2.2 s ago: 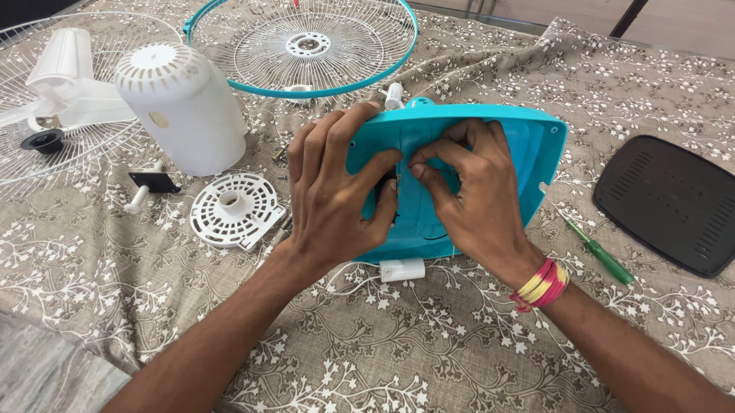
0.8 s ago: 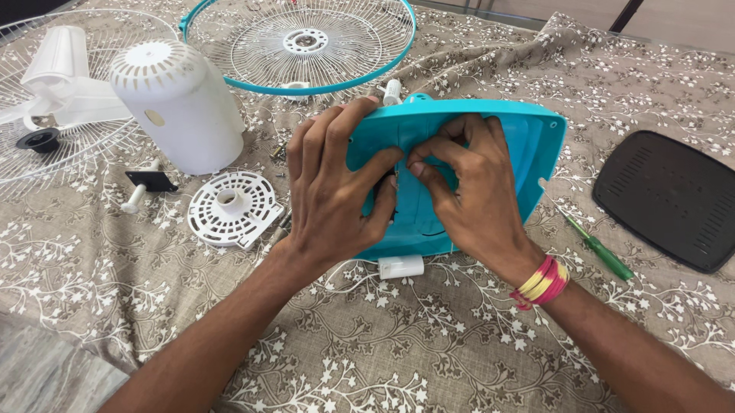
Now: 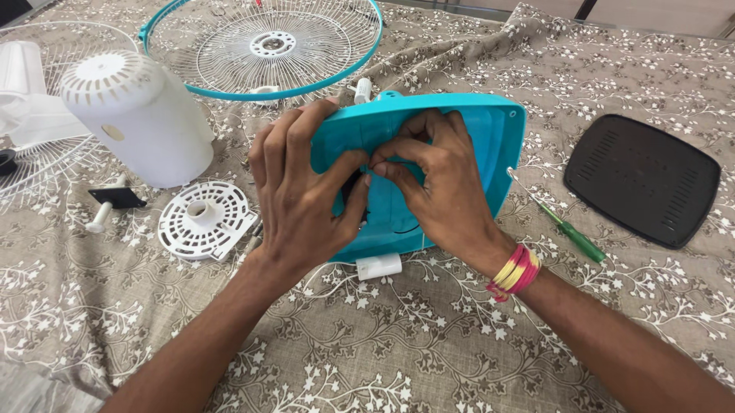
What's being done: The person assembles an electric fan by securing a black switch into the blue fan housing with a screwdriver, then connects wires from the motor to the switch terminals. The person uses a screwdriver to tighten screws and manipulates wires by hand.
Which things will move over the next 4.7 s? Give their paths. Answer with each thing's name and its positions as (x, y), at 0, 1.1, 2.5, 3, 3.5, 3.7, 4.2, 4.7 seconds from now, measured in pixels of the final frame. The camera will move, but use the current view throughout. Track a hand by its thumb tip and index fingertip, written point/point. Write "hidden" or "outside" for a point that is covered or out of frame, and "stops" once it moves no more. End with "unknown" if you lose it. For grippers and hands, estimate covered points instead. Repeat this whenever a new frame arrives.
left hand: (364, 179)/(358, 161) (359, 171)/(357, 165) (350, 171)/(361, 162) (358, 179)/(361, 165) (370, 183)/(357, 169) (370, 177)/(356, 171) (364, 179)/(359, 167) (362, 181)/(358, 172)

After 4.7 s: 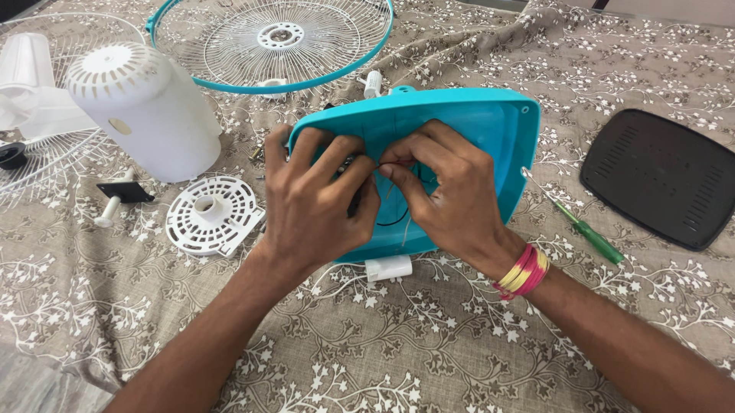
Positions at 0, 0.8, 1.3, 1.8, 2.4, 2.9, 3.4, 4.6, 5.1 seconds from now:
left hand: (368, 177)/(364, 168) (358, 186)/(368, 170) (355, 180)/(367, 162) (371, 169)/(366, 158) (360, 162)/(358, 159) (364, 165)/(363, 162) (364, 163)/(364, 161) (374, 174)/(359, 157) (375, 175)/(362, 156)
right hand: (389, 168)/(391, 159) (390, 166)/(393, 158) (388, 165)/(394, 155) (388, 160)/(392, 145) (381, 198)/(375, 166) (374, 199)/(372, 169) (378, 205)/(371, 174) (387, 170)/(390, 160) (385, 168)/(389, 158)

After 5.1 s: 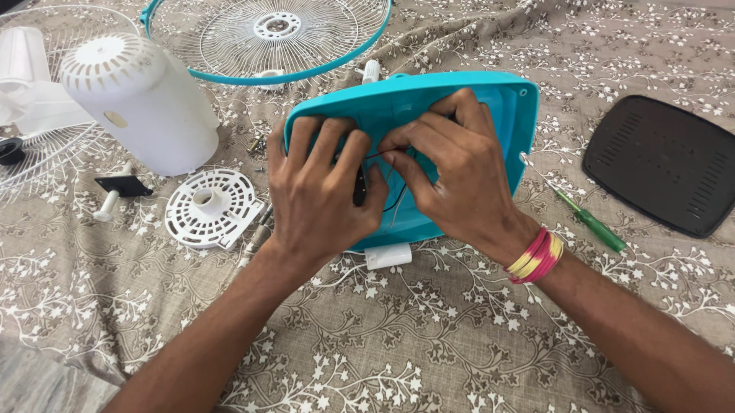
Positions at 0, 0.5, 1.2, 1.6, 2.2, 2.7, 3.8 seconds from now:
blue fan base housing: (410, 157) (414, 158) (421, 160) (425, 161) (421, 160) (417, 156) (435, 152)
thin red wire: (380, 153) (389, 147) (394, 142) (397, 139) (377, 156) (380, 146) hidden
left hand: (375, 165)/(362, 145) (374, 150)/(365, 143) (378, 157)/(373, 147) (378, 149)/(371, 155) (322, 132)/(328, 117) (329, 121)/(304, 93) (326, 113)/(328, 98)
right hand: (385, 158)/(389, 147) (393, 154)/(392, 145) (395, 150)/(396, 142) (399, 141)/(402, 134) (380, 170)/(378, 157) (376, 158)/(374, 152) (376, 175)/(398, 189)

